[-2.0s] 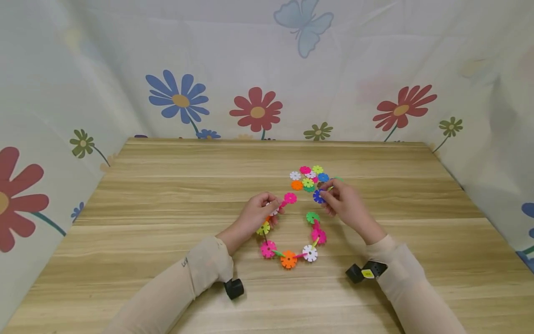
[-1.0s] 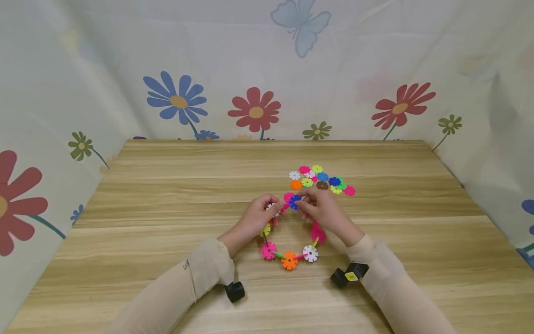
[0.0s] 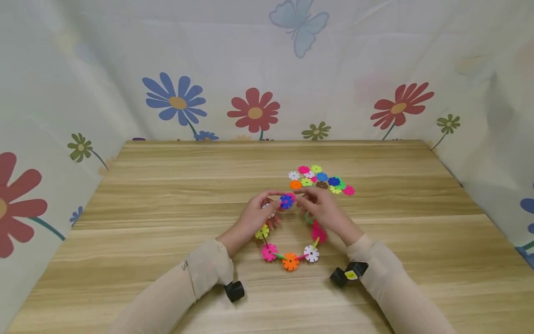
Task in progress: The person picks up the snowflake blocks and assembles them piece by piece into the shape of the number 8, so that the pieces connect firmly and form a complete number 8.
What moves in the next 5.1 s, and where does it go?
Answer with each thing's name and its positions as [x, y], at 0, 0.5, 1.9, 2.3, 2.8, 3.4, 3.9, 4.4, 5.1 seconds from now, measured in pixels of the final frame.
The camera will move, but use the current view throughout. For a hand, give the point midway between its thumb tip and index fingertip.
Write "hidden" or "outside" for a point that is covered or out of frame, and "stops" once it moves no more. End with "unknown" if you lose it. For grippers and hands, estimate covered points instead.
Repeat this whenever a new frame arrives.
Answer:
dark blue snowflake block: [286, 201] [285, 201] [282, 204] [282, 205] [282, 205] [282, 204] [282, 204] [282, 203] [275, 202]
pink snowflake block: [349, 190] hidden [347, 189] [348, 189] [332, 185] [295, 204] [294, 206] [291, 207] [288, 205]
right hand: [289, 196] [313, 186] [341, 189] [342, 189] [328, 187] [293, 205] [292, 207] [289, 209] [295, 204]

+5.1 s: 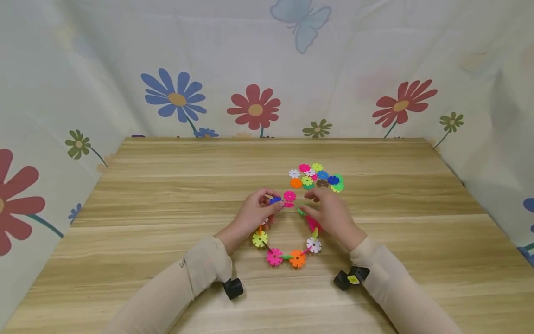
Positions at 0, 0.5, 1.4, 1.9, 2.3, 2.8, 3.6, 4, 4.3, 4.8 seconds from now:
multicolored snowflake block assembly: [288, 232] [287, 232] [288, 233] [288, 234] [287, 234] [282, 231] [271, 224] stops
dark blue snowflake block: [275, 200] [274, 202] [272, 204] [272, 205] [270, 205] [266, 201] [257, 197] [258, 200] stops
pink snowflake block: [289, 204] [287, 206] [285, 206] [284, 207] [283, 207] [278, 204] [269, 200] stops
left hand: [278, 200] [276, 201] [278, 202] [279, 204] [278, 204] [276, 201] [264, 195] [265, 191] [283, 222] [280, 249]
right hand: [296, 203] [295, 210] [290, 206] [288, 205] [286, 206] [281, 205] [271, 201] [278, 193] [287, 188] [284, 196]

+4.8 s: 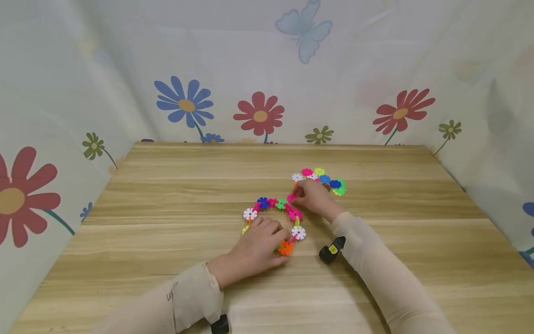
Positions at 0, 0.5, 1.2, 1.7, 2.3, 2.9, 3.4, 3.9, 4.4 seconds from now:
multicolored snowflake block assembly: [274, 225] [272, 222] [272, 210] [269, 206] [269, 206] [269, 205] stops
dark blue snowflake block: [263, 203] [262, 200] [264, 190] [263, 187] [262, 186] [262, 185] [258, 184] stops
pink snowflake block: [273, 202] [272, 199] [274, 189] [271, 186] [271, 186] [271, 185] [267, 184] stops
pink snowflake block: [292, 198] [296, 198] [300, 200] [291, 217] [288, 221] [287, 221] [287, 219] stops
left hand: [283, 248] [280, 240] [277, 228] [275, 223] [277, 223] [282, 220] [280, 217] stops
right hand: [287, 198] [292, 195] [297, 199] [289, 216] [286, 222] [283, 222] [304, 202] [333, 187] [337, 186]

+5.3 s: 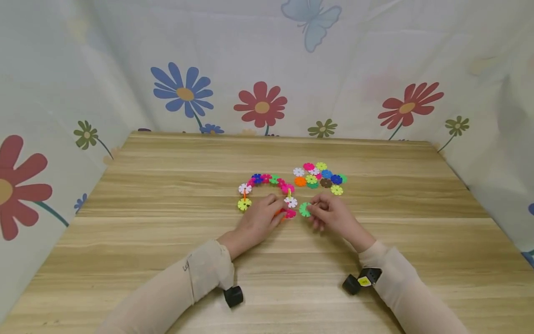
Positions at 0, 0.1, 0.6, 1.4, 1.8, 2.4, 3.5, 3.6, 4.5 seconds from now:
light green snowflake block: [305, 210] [304, 212] [302, 214] [299, 216] [298, 216] stops
yellow snowflake block: [336, 190] [336, 190] [336, 190] [336, 190] [336, 190] hidden [337, 191] [337, 192] [310, 213]
left hand: [282, 211] [282, 211] [283, 212] [287, 213] [294, 217] [291, 218] stops
right hand: [303, 207] [300, 210] [298, 212] [293, 210] [295, 211] [322, 192] [332, 191] [331, 191] [307, 211]

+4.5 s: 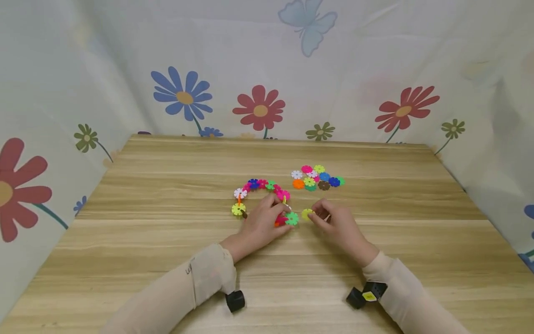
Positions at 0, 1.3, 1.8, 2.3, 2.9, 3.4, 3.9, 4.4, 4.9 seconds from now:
multicolored snowflake block assembly: [263, 204] [260, 209] [262, 217] [276, 242] [292, 256] [289, 258] [286, 260] stops
dark blue snowflake block: [254, 185] [247, 189] [239, 205] [254, 235] [275, 276] [275, 285] [275, 289] stops
pink snowflake block: [263, 184] [256, 187] [248, 199] hidden hidden [267, 274] [266, 279] stops
pink snowflake block: [281, 220] [282, 217] [289, 218] [300, 223] [302, 223] [294, 225] [291, 225] stops
yellow snowflake block: [307, 214] [304, 216] [307, 209] [304, 204] [297, 205] [290, 205] [284, 203] stops
left hand: [287, 219] [286, 215] [289, 217] [293, 227] [294, 230] [282, 201] stops
right hand: [305, 213] [297, 217] [300, 210] [297, 203] [290, 201] [285, 202] [289, 195] [308, 183] [303, 184]

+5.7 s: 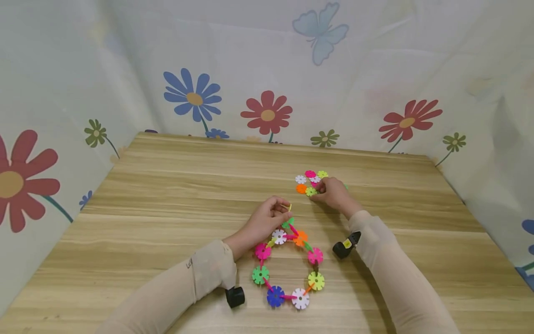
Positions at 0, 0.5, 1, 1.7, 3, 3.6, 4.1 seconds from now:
dark blue snowflake block: [275, 296] [275, 297] [274, 297] [273, 298] [268, 305] stops
pink snowflake block: [268, 286] [267, 287] [267, 286] [266, 287] [260, 293] stops
teal snowflake block: [313, 196] [315, 197] [322, 202] [299, 202] [296, 207] [288, 205] [287, 204]
right hand: [307, 194] [310, 195] [316, 198] [294, 198] [289, 202] [299, 193] [316, 182]

